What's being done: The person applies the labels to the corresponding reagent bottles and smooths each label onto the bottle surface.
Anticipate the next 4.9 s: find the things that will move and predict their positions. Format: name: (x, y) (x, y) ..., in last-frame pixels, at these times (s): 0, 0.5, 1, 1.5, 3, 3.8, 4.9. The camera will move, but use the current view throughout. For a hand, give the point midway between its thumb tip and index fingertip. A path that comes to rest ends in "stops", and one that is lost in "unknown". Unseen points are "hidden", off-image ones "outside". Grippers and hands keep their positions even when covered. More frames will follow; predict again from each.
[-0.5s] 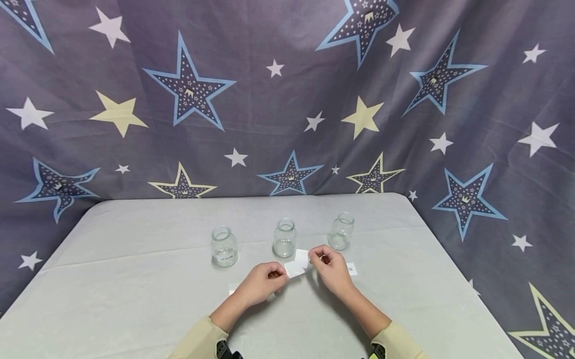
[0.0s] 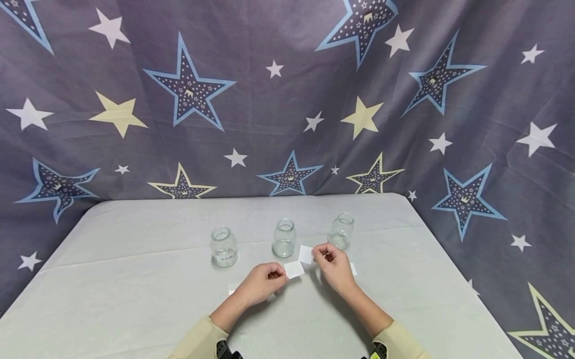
white printed label: (305, 254) (305, 256) (305, 258) (304, 259) (292, 266) (289, 261) (288, 257)
white label backing paper: (294, 269) (293, 282) stops
left hand: (282, 279) (282, 285) (278, 290) (275, 288) (283, 261) (279, 262) (276, 261)
right hand: (308, 252) (308, 253) (307, 255) (306, 256) (290, 262) (285, 266) (290, 256)

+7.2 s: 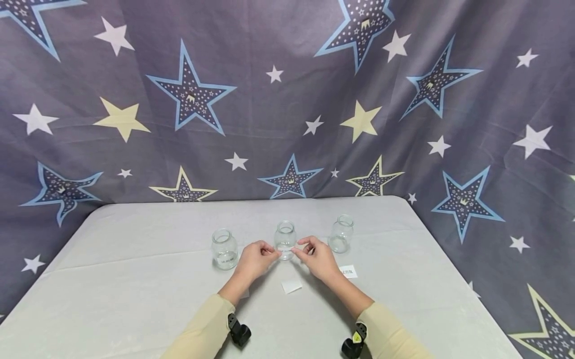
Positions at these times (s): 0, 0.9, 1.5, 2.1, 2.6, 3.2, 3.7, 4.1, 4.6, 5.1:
left hand: (271, 252) (273, 240) (271, 241) (272, 245) (271, 245) (271, 242) (269, 246) (275, 254) (293, 260) (308, 264)
right hand: (290, 247) (287, 240) (289, 243) (288, 244) (289, 242) (289, 241) (291, 241) (299, 243) (311, 249) (330, 256)

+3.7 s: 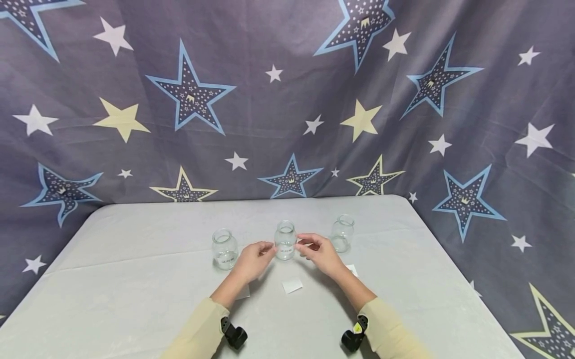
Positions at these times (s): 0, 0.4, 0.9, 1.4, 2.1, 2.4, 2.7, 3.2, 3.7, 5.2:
white printed label: (351, 270) (351, 270) (351, 270) (351, 270) (345, 271) (347, 270) (347, 270) (347, 268) (346, 265) (337, 258)
left hand: (270, 246) (275, 254) (294, 260) (308, 263) (333, 272) (335, 273) (335, 272) (333, 271) (332, 270) (327, 264)
right hand: (292, 241) (300, 243) (312, 249) (331, 256) (344, 266) (342, 270) (341, 270) (340, 269) (340, 266) (333, 262)

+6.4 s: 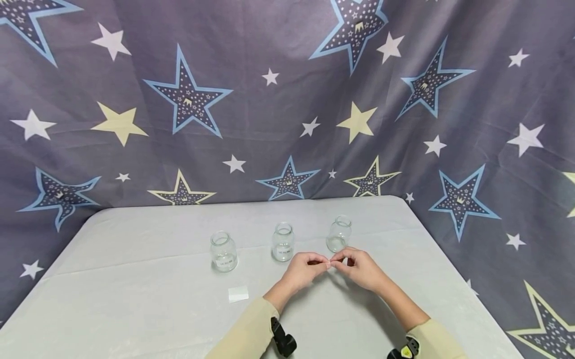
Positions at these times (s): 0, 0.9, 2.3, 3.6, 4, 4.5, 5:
white printed label: (330, 262) (332, 259) (337, 253) (348, 248) (346, 249) stops
white label backing paper: hidden hidden (331, 260) (336, 261) (341, 271) (336, 277) (334, 278)
left hand: (324, 264) (323, 264) (320, 266) (325, 269) (331, 277) (323, 284) (319, 285)
right hand: (325, 263) (330, 257) (339, 251) (353, 246) (351, 246) stops

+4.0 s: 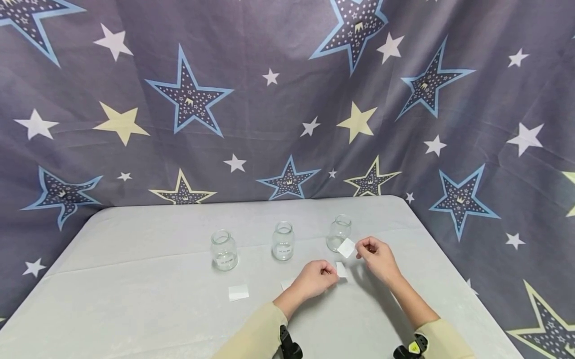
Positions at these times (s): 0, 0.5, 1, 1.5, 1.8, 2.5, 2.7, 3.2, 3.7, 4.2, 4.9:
white printed label: (346, 248) (346, 250) (345, 251) (344, 252) (343, 253) (334, 256) (331, 255) (329, 255) (327, 252) (330, 249) (337, 247)
left hand: (330, 276) (323, 283) (319, 284) (320, 282) (322, 274) (324, 255) (324, 254) (322, 251) (318, 252) (317, 249) (325, 250)
right hand: (351, 246) (351, 247) (349, 249) (349, 250) (348, 251) (335, 252) (331, 253) (325, 257) (322, 258) (328, 253) (337, 248)

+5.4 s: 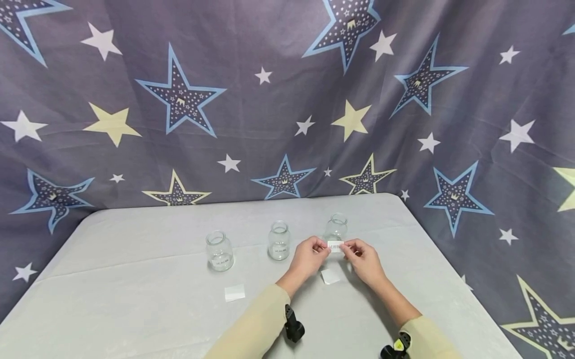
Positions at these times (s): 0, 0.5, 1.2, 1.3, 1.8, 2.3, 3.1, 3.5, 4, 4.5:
left hand: (322, 248) (322, 246) (323, 242) (323, 243) (323, 242) (320, 233) stops
right hand: (335, 246) (335, 244) (337, 242) (337, 242) (338, 241) (337, 235) stops

